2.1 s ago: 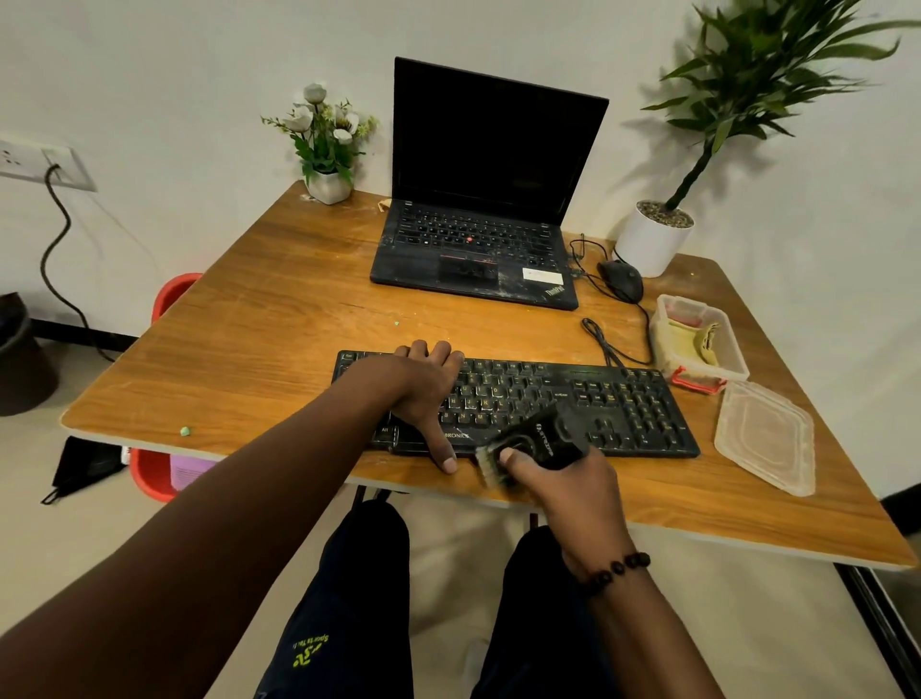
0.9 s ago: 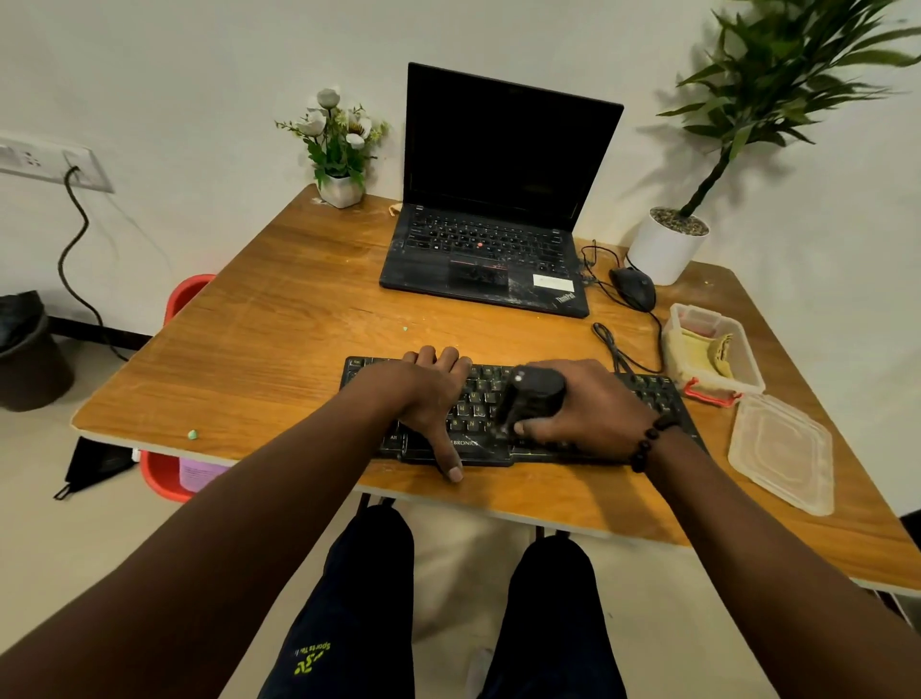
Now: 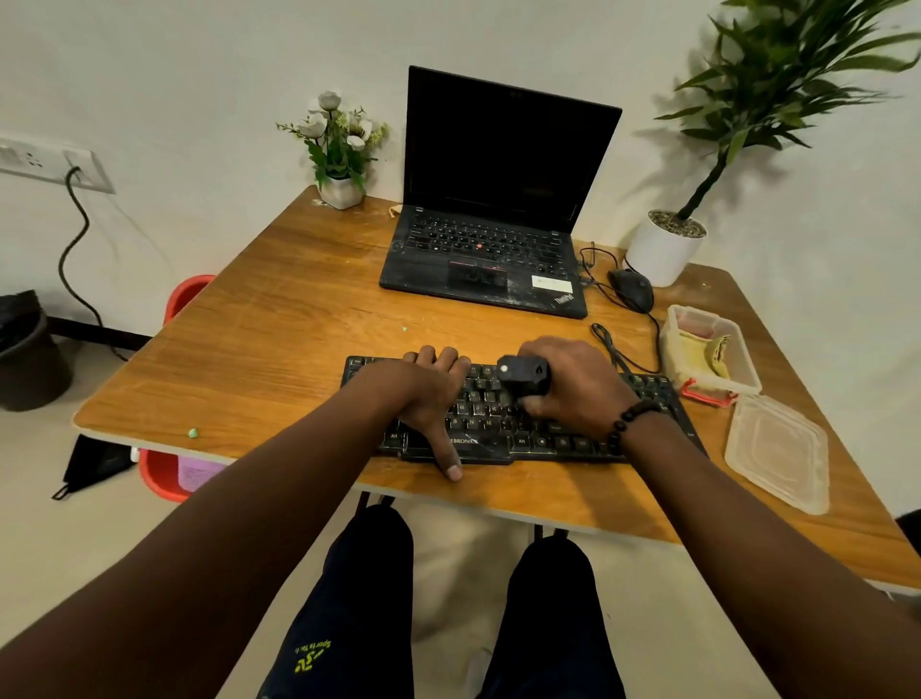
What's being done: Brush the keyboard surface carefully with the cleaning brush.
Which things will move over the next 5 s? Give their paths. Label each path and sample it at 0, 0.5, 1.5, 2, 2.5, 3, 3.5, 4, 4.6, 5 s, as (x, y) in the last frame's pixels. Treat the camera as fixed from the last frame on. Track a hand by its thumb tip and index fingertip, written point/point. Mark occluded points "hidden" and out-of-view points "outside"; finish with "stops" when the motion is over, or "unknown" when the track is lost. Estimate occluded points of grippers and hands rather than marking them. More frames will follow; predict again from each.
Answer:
black cleaning brush: (522, 380) (515, 366) (499, 379) (521, 372) (503, 364) (502, 344) (499, 339) (501, 331) (486, 340) (496, 329)
left hand: (454, 474)/(468, 358) (456, 472)/(468, 356) (458, 472)/(468, 359) (458, 473)/(469, 360) (458, 474)/(469, 358) (459, 475)/(469, 358) (461, 474)/(469, 356) (436, 466)/(451, 346) (424, 458)/(429, 356) (424, 460)/(429, 356)
right hand: (514, 405)/(515, 374) (505, 389)/(509, 362) (497, 408)/(496, 382) (516, 398)/(514, 370) (497, 389)/(497, 360) (493, 374)/(499, 345) (489, 367)/(496, 337) (488, 357)/(497, 328) (476, 365)/(481, 338) (485, 356)/(491, 325)

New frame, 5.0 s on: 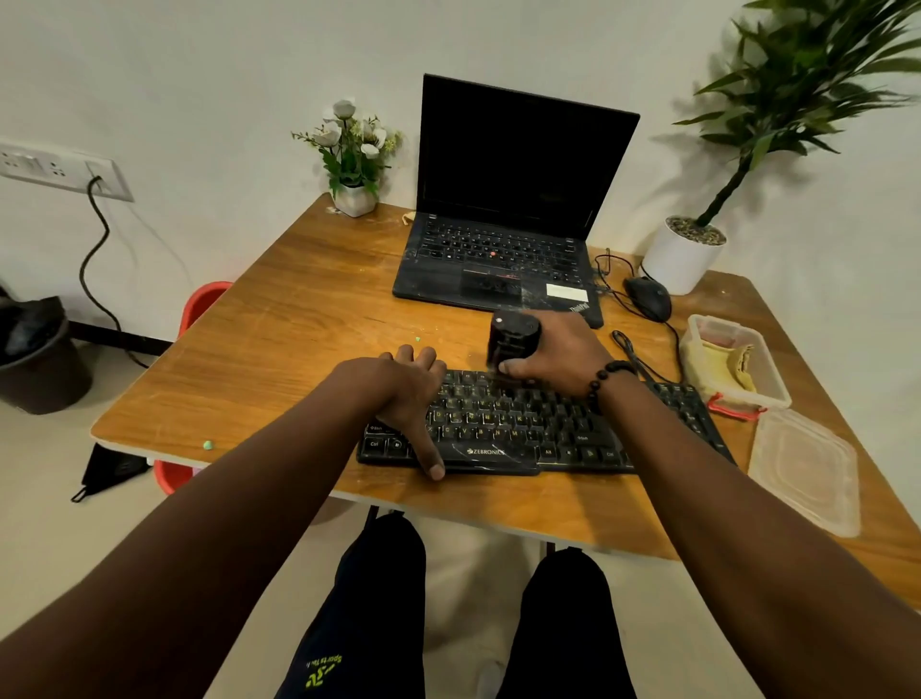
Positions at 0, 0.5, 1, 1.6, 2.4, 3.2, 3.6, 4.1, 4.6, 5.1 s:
black cleaning brush: (511, 342) (491, 340) (475, 338) (484, 339) (509, 354) (514, 368) (508, 379) (497, 389) (487, 395) (484, 399)
right hand: (500, 369)/(506, 337) (482, 368)/(490, 338) (468, 364)/(476, 336) (479, 368)/(488, 340) (503, 383)/(506, 352) (500, 403)/(505, 367) (495, 412)/(500, 380) (500, 416)/(502, 388) (487, 425)/(488, 401) (482, 427)/(485, 397)

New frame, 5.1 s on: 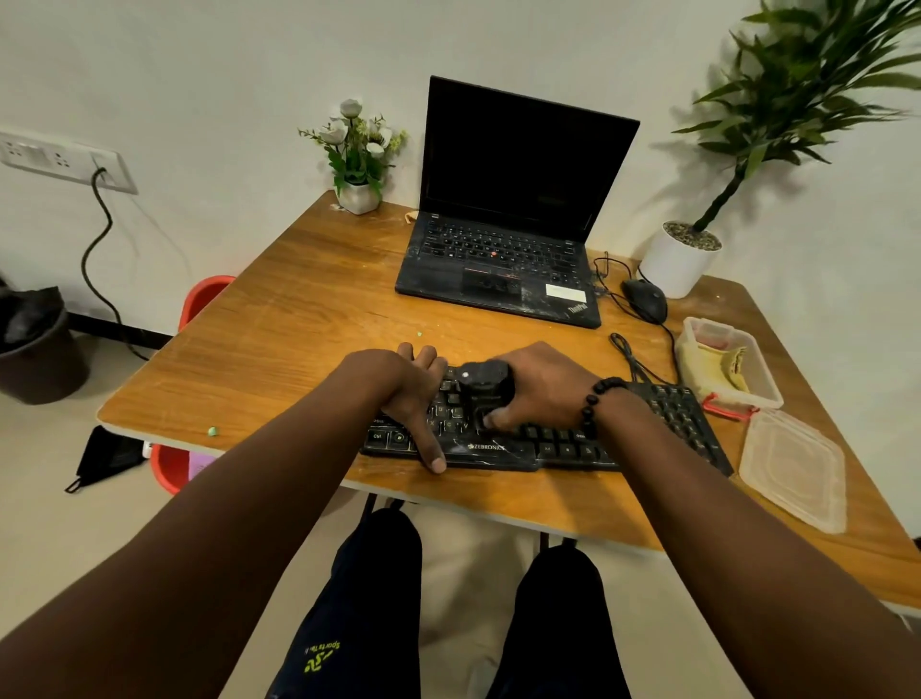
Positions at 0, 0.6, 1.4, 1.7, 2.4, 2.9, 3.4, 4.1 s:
black cleaning brush: (485, 392) (488, 399) (524, 383) (519, 403) (544, 426) (525, 436) (506, 422) (479, 419)
left hand: (436, 469)/(444, 364) (436, 469)/(444, 364) (437, 467)/(445, 361) (438, 467)/(444, 360) (437, 469)/(444, 362) (437, 469)/(443, 363) (435, 466)/(445, 356) (413, 467)/(428, 359)
right hand: (482, 419)/(486, 390) (486, 431)/(487, 401) (507, 410)/(512, 378) (501, 437)/(507, 405) (514, 436)/(539, 406) (496, 442)/(518, 427) (481, 434)/(503, 417) (455, 431)/(476, 420)

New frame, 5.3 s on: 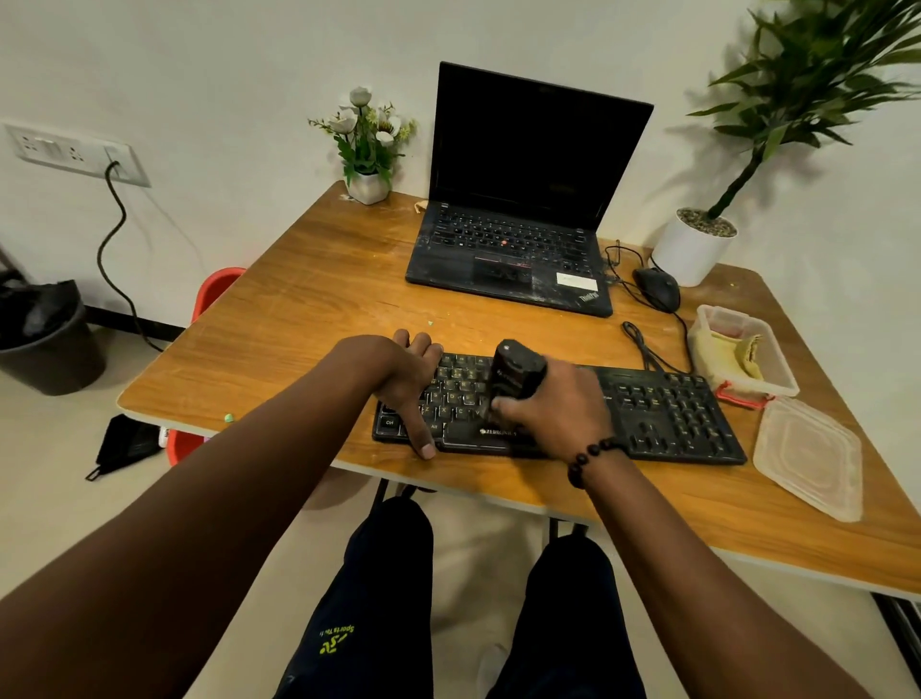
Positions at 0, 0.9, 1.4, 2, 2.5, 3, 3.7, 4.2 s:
black cleaning brush: (512, 376) (499, 356) (490, 351) (479, 354) (494, 337) (484, 336) (464, 327) (473, 326)
right hand: (491, 400)/(511, 379) (482, 382)/(499, 355) (477, 373)/(490, 346) (465, 377)/(475, 346) (478, 363)/(493, 338) (474, 361)/(484, 334) (460, 340)/(471, 319) (461, 349)/(476, 326)

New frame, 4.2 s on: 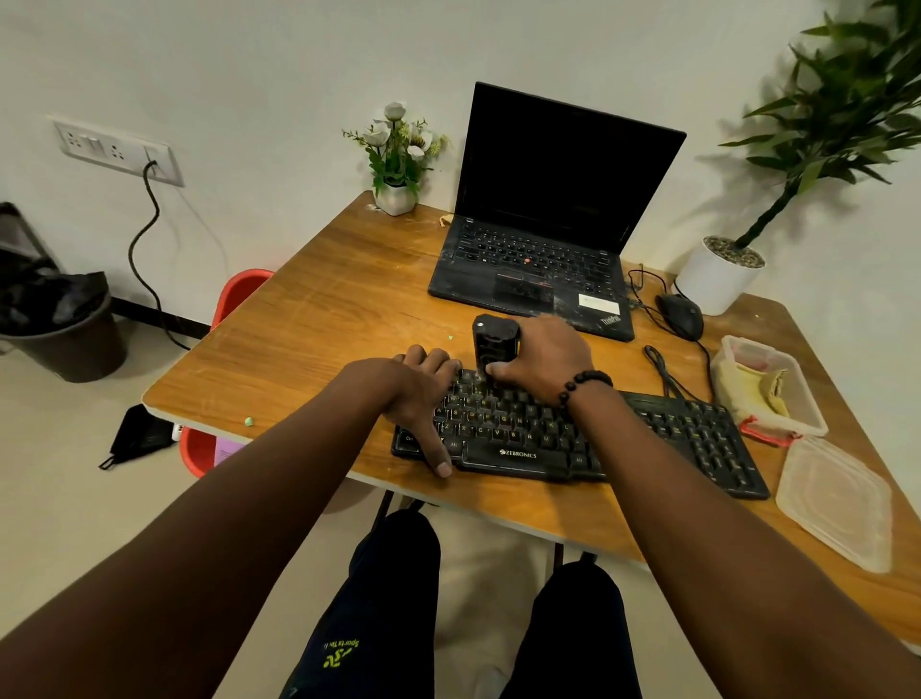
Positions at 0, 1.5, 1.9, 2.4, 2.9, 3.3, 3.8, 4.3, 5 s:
black cleaning brush: (495, 344) (481, 337) (472, 345) (466, 344) (464, 334) (464, 333) (445, 336) (441, 334) (449, 338)
left hand: (443, 470)/(459, 359) (420, 462)/(429, 340) (423, 459)/(421, 335) (424, 461)/(417, 334) (427, 463)/(418, 338) (428, 462)/(419, 339) (429, 463)/(411, 329) stops
right hand: (482, 367)/(497, 344) (466, 357)/(477, 330) (461, 367)/(470, 336) (454, 363)/(464, 336) (453, 359)/(462, 332) (455, 353)/(462, 327) (438, 355)/(445, 328) (433, 354)/(441, 325) (436, 365)/(449, 339)

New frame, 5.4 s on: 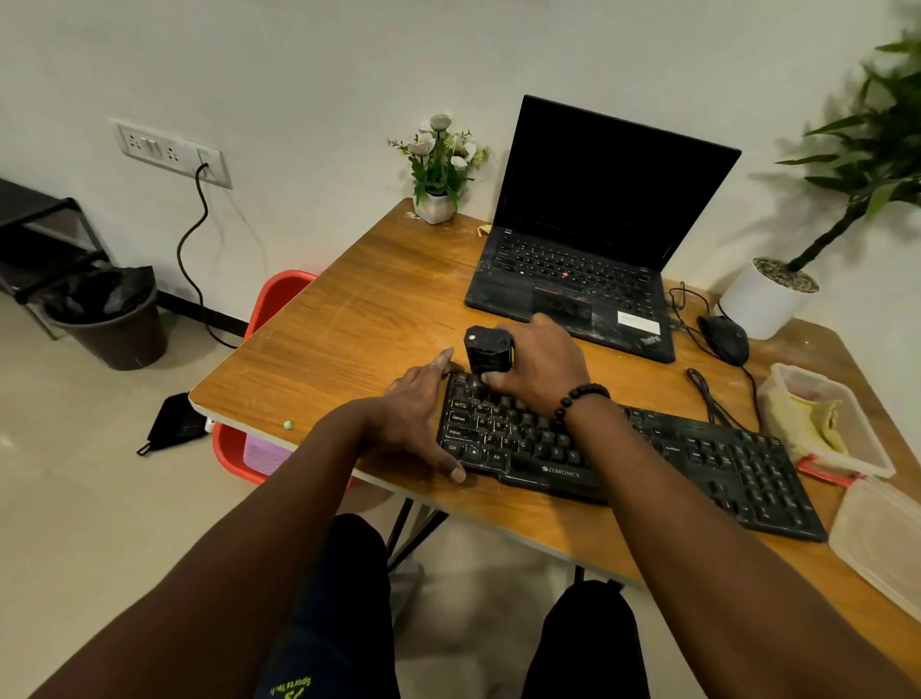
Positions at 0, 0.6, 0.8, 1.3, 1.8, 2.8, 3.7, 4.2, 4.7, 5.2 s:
black cleaning brush: (488, 353) (487, 366) (498, 360) (517, 366) (532, 360) (535, 373) (524, 373) (509, 372) (506, 360) (479, 375)
right hand: (478, 375)/(488, 345) (477, 382)/(485, 348) (482, 382)/(494, 352) (503, 389)/(514, 358) (514, 381)/(528, 352) (518, 389)/(529, 363) (510, 397)/(517, 363) (493, 388)/(503, 357) (489, 378)/(501, 349) (467, 388)/(477, 358)

